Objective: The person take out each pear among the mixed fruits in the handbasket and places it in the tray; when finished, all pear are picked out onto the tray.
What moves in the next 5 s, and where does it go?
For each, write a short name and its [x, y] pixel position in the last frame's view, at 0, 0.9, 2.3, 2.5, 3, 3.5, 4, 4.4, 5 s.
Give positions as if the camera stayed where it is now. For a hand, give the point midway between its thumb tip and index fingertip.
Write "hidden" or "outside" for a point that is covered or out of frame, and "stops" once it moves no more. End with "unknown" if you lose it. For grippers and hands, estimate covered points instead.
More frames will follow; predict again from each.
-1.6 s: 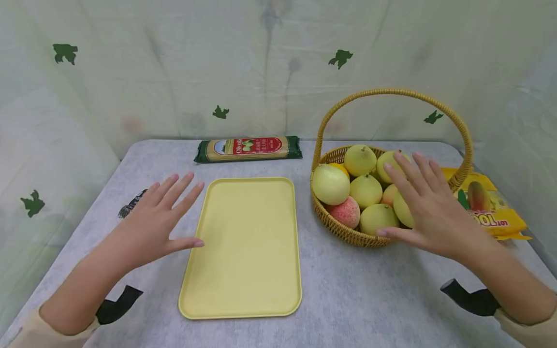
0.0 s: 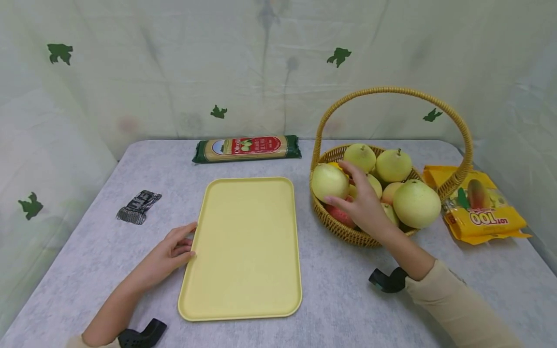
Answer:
pale yellow-green pear: [329, 183] [328, 182] [245, 191] [244, 188] stops
right hand: [323, 180] [317, 178] [237, 186] [235, 183] [235, 178] [256, 186] [331, 198] [380, 195] [400, 194]

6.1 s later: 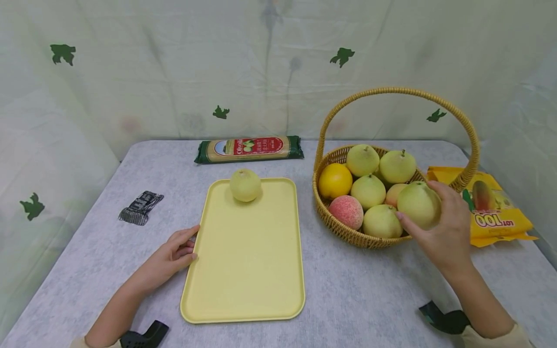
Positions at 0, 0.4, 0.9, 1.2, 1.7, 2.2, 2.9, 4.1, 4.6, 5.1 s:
pale yellow-green pear: [419, 206] [418, 206] [418, 206] [416, 206] [356, 196] [283, 189] [274, 187] stops
right hand: [406, 200] [404, 198] [408, 202] [406, 203] [347, 199] [273, 187] [265, 183] [299, 182] [349, 147] [355, 143]

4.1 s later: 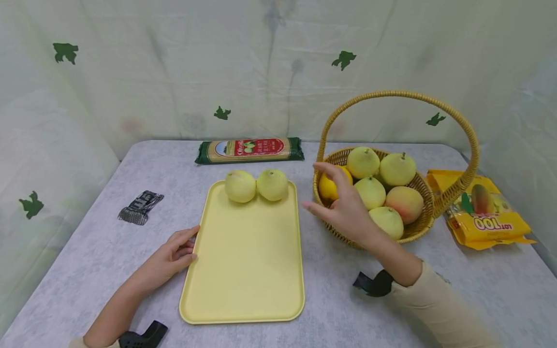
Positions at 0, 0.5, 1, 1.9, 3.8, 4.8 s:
right hand: [301, 183] [351, 149] [356, 145] [351, 154] [346, 160] [336, 166]

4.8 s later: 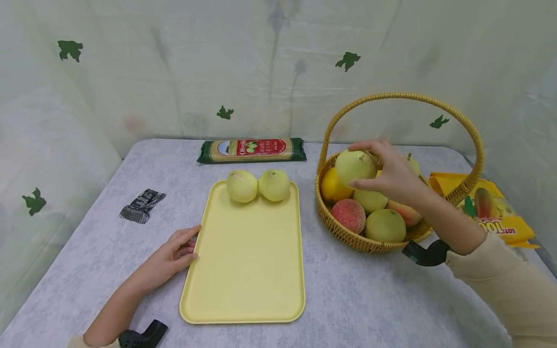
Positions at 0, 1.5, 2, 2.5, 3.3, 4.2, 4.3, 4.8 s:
pale yellow-green pear: [356, 169] [247, 217] stops
right hand: [339, 167] [233, 212] [233, 207] [284, 194] [388, 161] stops

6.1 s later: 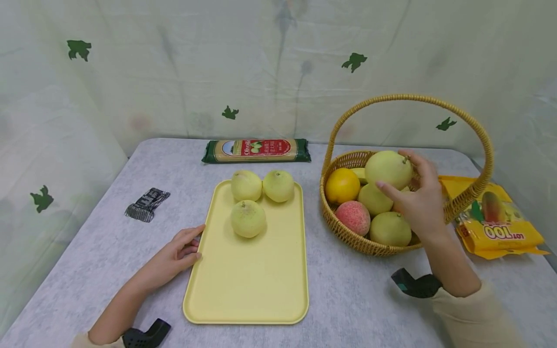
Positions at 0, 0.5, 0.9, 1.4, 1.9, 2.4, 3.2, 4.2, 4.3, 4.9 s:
pale yellow-green pear with stem: [388, 172] [308, 209] [289, 222] [282, 217] stops
right hand: [379, 167] [299, 205] [277, 218] [270, 213] [298, 201] [358, 180] [367, 181] [363, 189] stops

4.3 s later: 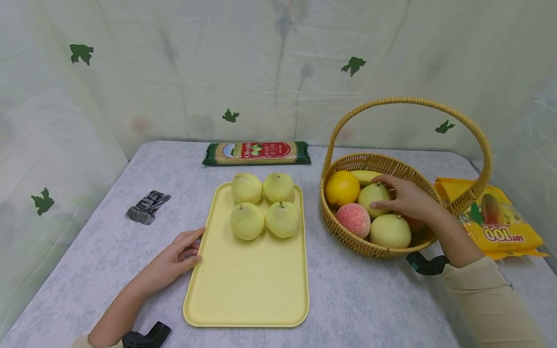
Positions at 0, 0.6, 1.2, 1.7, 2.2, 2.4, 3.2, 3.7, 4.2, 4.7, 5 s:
pale yellow-green pear: [374, 200] [374, 199] [376, 187] [304, 238] [267, 264] [260, 262] [245, 261] stops
right hand: [362, 194] [362, 195] [364, 183] [294, 234] [253, 259] [246, 259] [234, 255] [294, 244] [369, 224] [388, 219] [386, 219]

